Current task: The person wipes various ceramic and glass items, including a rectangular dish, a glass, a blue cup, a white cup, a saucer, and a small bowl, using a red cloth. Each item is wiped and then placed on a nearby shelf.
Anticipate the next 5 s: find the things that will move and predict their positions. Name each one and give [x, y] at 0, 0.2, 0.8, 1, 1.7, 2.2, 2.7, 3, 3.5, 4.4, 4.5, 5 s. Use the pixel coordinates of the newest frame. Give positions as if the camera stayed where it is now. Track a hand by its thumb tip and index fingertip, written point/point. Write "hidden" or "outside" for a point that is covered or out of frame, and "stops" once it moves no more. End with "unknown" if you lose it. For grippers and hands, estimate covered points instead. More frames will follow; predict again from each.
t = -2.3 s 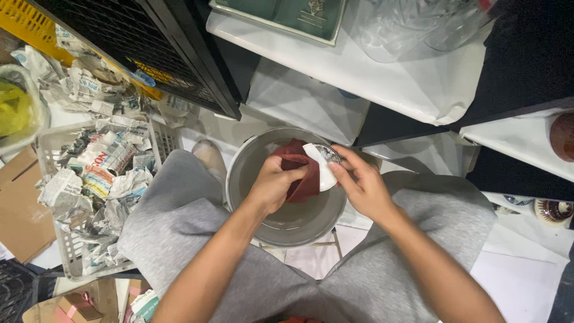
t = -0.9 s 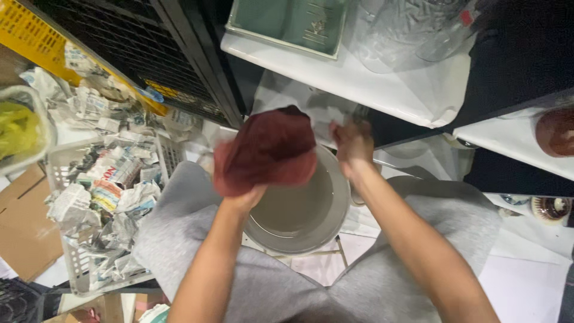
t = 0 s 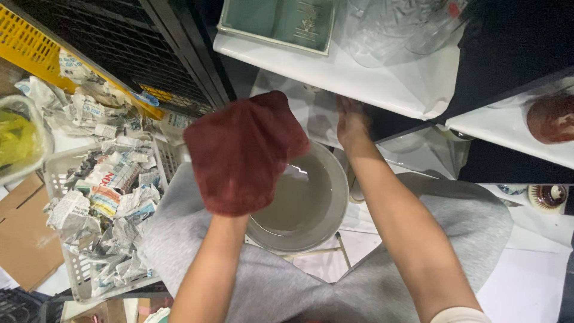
red cloth: [244, 151] [245, 152] [303, 182] [343, 210] [332, 215] [319, 200] [292, 180] [292, 175] [291, 171] [299, 181] [304, 183] [310, 201]
white saucer with blue rim: hidden hidden hidden hidden hidden [383, 199] [316, 176] [317, 170] [314, 168] [317, 181] [326, 177] [331, 194]
left hand: [246, 144]/[251, 142] [249, 141]/[253, 140] [327, 175]/[323, 179] [370, 212]/[364, 216] [352, 217]/[346, 227] [332, 193]/[332, 190] [305, 177]/[306, 167] [307, 181]/[306, 166] [290, 165]/[292, 167] [296, 168]/[298, 169] [302, 170]/[305, 166] [318, 182]/[307, 176]
right hand: [353, 98]/[356, 89] [352, 100]/[355, 91] [429, 160]/[416, 155] [475, 149]/[469, 151] [470, 145]/[471, 145] [405, 214]/[396, 222] [332, 186]/[335, 196] [328, 172]/[329, 183] [326, 173]/[325, 185] [336, 173]/[329, 166] [343, 164]/[338, 162] [332, 171]/[324, 180]

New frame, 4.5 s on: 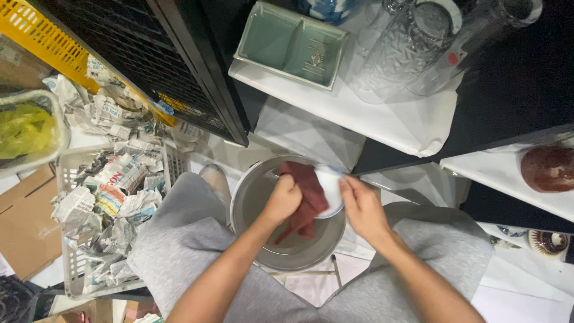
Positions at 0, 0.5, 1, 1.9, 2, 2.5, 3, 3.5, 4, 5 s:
red cloth: [303, 196] [307, 214] [312, 193] [303, 181] [305, 185] [299, 178] [268, 157] [294, 176] [298, 184] [312, 214]
white saucer with blue rim: [326, 192] [329, 209] [331, 178] [324, 174] [321, 175] [311, 166] hidden hidden hidden hidden
left hand: [303, 182]/[306, 178] [317, 196]/[307, 189] [309, 188]/[312, 180] [305, 190]/[305, 172] [299, 183]/[300, 170] [303, 175]/[300, 164] [272, 161]/[268, 147] [295, 180]/[293, 164] [303, 196]/[298, 169] [322, 233]/[324, 202]
right hand: [342, 182]/[338, 178] [331, 187]/[323, 195] [354, 172]/[349, 173] [330, 186]/[329, 178] [333, 187]/[334, 176] [321, 184]/[319, 183] [349, 135]/[350, 132] [361, 123]/[359, 114] [355, 122]/[354, 117] [479, 166]/[471, 169]

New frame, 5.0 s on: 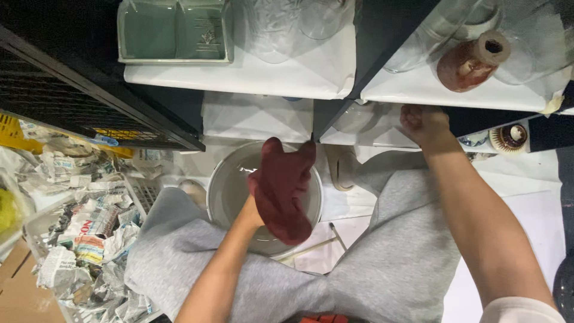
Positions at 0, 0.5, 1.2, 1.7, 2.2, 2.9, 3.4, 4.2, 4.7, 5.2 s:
red cloth: [283, 188] [279, 191] [281, 183] [264, 171] [268, 169] [257, 169] [267, 173] [265, 191] [266, 174] [262, 193]
blue floral lid-like dish with white inside: hidden hidden [332, 173] [285, 165] [281, 160] [270, 152] [279, 154] [289, 197] [278, 158] [286, 194]
left hand: [297, 203]/[292, 174] [291, 201]/[284, 176] [295, 184]/[297, 171] [273, 170]/[272, 161] [263, 165]/[265, 156] [257, 167]/[253, 155] [258, 168]/[260, 166] [267, 185]/[273, 181] [262, 167]/[263, 159] [268, 183]/[276, 178]
right hand: [425, 91]/[419, 97] [419, 108]/[421, 100] [350, 173]/[346, 179] [297, 160]/[305, 169] [288, 155]/[289, 159] [281, 153]/[283, 160] [292, 146]/[294, 147] [281, 169]/[284, 171] [287, 146]/[294, 151] [288, 174]/[298, 181]

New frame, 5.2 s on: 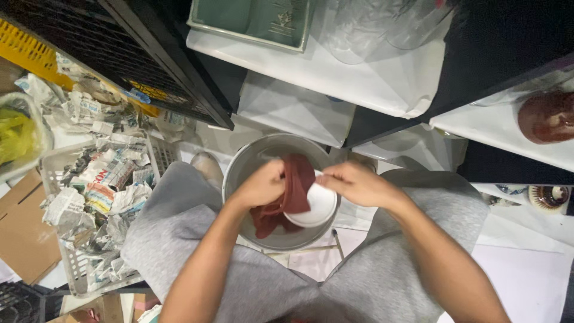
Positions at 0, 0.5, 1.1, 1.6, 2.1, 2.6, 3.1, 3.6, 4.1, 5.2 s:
red cloth: [287, 193] [290, 176] [283, 171] [286, 162] [278, 160] [279, 162] [286, 170] [267, 155] [269, 159] [283, 159]
blue floral lid-like dish with white inside: [311, 200] [300, 161] [303, 154] [311, 156] [311, 158] [313, 163] [313, 193] [301, 167] [307, 170] [321, 124]
left hand: [296, 185]/[305, 181] [288, 173]/[289, 169] [294, 165]/[293, 164] [284, 153]/[284, 143] [286, 151]/[292, 132] [301, 186]/[300, 155] [300, 171]/[303, 158] [274, 142]/[279, 133] [285, 151]/[288, 141] [288, 148]/[293, 158]
right hand: [319, 181]/[325, 189] [318, 174]/[308, 179] [319, 164]/[314, 165] [325, 162]/[319, 159] [339, 165]/[328, 151] [334, 171]/[338, 146] [333, 189]/[322, 173] [325, 170]/[339, 165] [319, 183]/[314, 158] [342, 145]/[337, 142]

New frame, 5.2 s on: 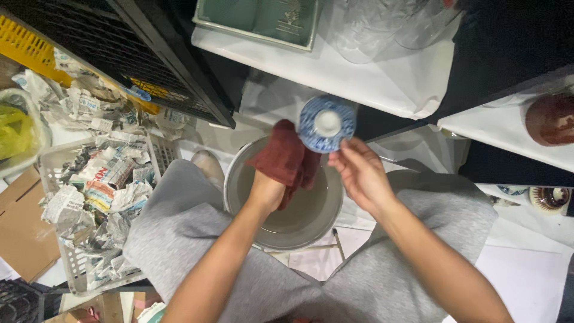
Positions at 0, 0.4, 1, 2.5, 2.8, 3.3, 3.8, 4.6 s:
red cloth: [287, 159] [283, 153] [280, 151] [308, 172] [319, 183] [319, 182] [319, 191] [283, 157]
blue floral lid-like dish with white inside: [326, 124] [336, 102] hidden hidden hidden hidden hidden hidden
clear drinking glass: hidden hidden hidden hidden hidden hidden [393, 179] [310, 197]
left hand: [293, 148]/[298, 158] [285, 133]/[295, 149] [278, 139]/[285, 148] [303, 163]/[310, 178] [316, 186]/[312, 197] [317, 186]/[311, 198] [315, 179]/[324, 195] [300, 164]/[303, 154]
right hand: [347, 145]/[342, 142] [347, 118]/[344, 115] [343, 89]/[348, 84] [463, 133]/[471, 125] [457, 119]/[467, 109] [491, 114]/[513, 100] [406, 192]/[411, 190] [302, 216]/[301, 172]

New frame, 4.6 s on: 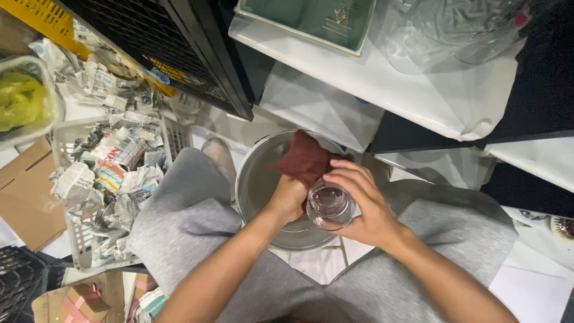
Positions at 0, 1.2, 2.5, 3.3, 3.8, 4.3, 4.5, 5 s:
red cloth: [303, 159] [304, 185] [307, 180] [310, 187] [311, 199] [306, 183] [306, 182] [305, 169]
clear drinking glass: [330, 204] [341, 186] [338, 187] [342, 195] [338, 193] [341, 184] [341, 186] [334, 184]
left hand: [320, 168]/[323, 157] [307, 181]/[324, 168] [313, 174]/[321, 161] [326, 197]/[335, 188] [332, 216]/[335, 189] [314, 176]/[311, 170] [321, 196]/[319, 171] [311, 154]/[321, 153]
right hand: [320, 223]/[326, 179] [340, 211]/[350, 168] [337, 212]/[348, 167] [335, 220]/[346, 177] [350, 181]/[342, 195] [339, 207]/[343, 167] [338, 210]/[342, 175] [326, 206]/[324, 178]

